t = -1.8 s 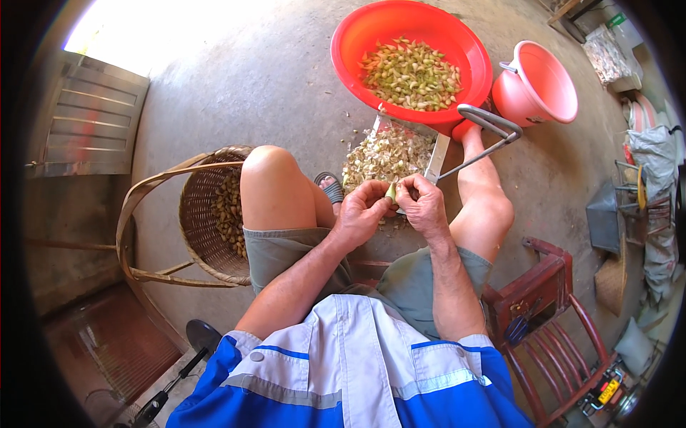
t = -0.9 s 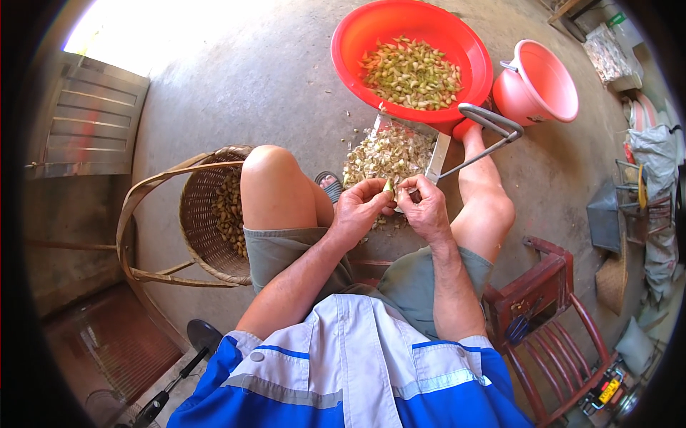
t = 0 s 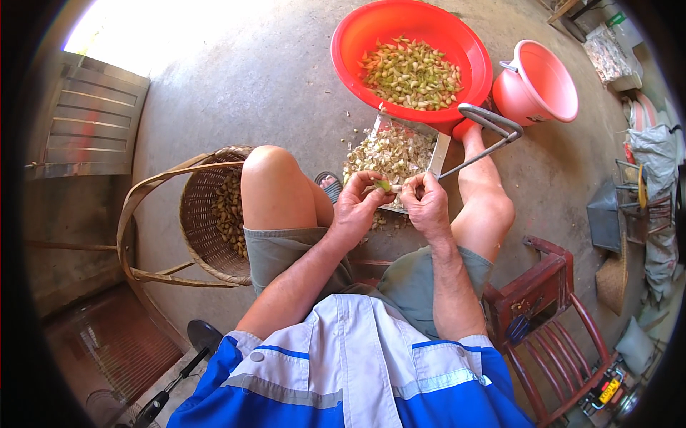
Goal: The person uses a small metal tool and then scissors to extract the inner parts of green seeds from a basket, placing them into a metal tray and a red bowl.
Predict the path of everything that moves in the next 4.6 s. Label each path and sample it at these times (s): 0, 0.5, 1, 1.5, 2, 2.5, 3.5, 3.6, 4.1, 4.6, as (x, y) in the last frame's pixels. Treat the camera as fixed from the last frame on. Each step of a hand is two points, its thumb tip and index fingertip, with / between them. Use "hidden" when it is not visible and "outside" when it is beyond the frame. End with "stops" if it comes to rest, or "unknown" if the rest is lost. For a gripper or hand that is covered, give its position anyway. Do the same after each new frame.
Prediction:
small pale green bulb: (383, 185) (381, 182) (386, 184) (405, 77) hidden hidden hidden hidden hidden hidden
left hand: (383, 191)/(382, 179) (378, 184)/(377, 173) (375, 186)/(382, 172) (398, 108)/(393, 95) (228, 188)/(229, 178) (279, 239)/(279, 238) (292, 236)/(292, 235) (293, 237)/(294, 235) (292, 231)/(289, 226) (251, 190)/(246, 170)
right hand: (403, 187)/(408, 190) (408, 178)/(416, 180) (409, 172)/(406, 161) (392, 190)/(392, 179) (394, 185)/(392, 185) (402, 188)/(411, 164) (394, 212)/(395, 207) (393, 212)/(394, 207) (391, 211)/(393, 207) (376, 196)/(375, 189)

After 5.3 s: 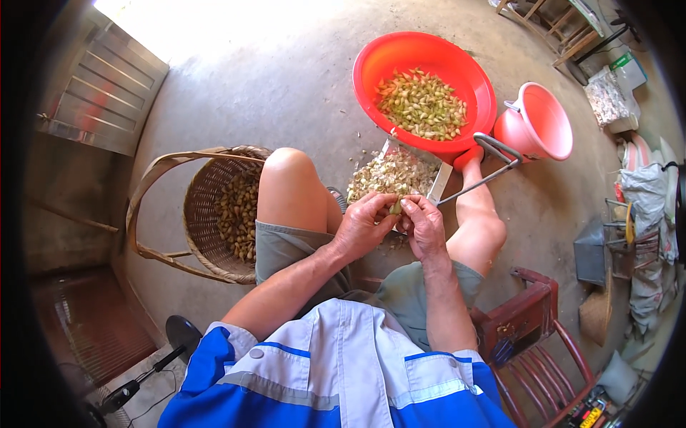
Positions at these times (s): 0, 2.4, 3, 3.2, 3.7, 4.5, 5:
small pale green bulb: (396, 208) (390, 201) (390, 195) (387, 196) (392, 199) (397, 208) (398, 206)
left hand: (395, 217)/(397, 201) (392, 209)/(389, 196) (389, 201)/(391, 192) (389, 199)/(390, 191) (388, 201)/(395, 195) (397, 214)/(398, 205) (396, 213)/(399, 204)
right hand: (406, 203)/(403, 201) (403, 204)/(403, 207) (408, 203)/(408, 203) (412, 202)/(413, 191) (405, 202)/(403, 207) stops

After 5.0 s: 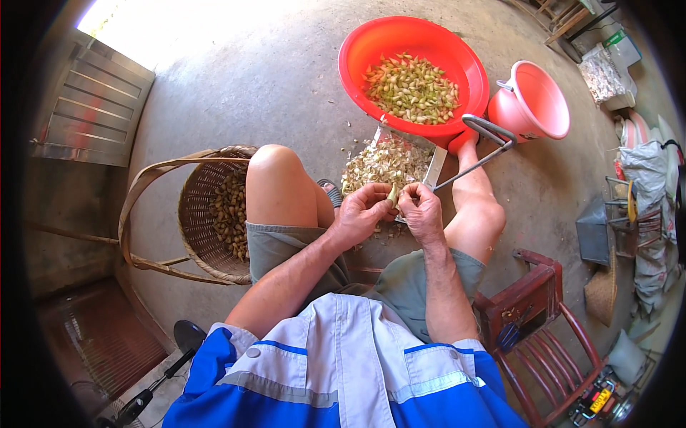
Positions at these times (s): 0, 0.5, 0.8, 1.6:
left hand: (390, 202)/(393, 193) (389, 203)/(390, 193) (389, 201)/(392, 190) (379, 192)/(381, 181)
right hand: (400, 194)/(402, 196) (400, 193)/(399, 191) (398, 194)/(400, 196) (408, 187)/(404, 182)

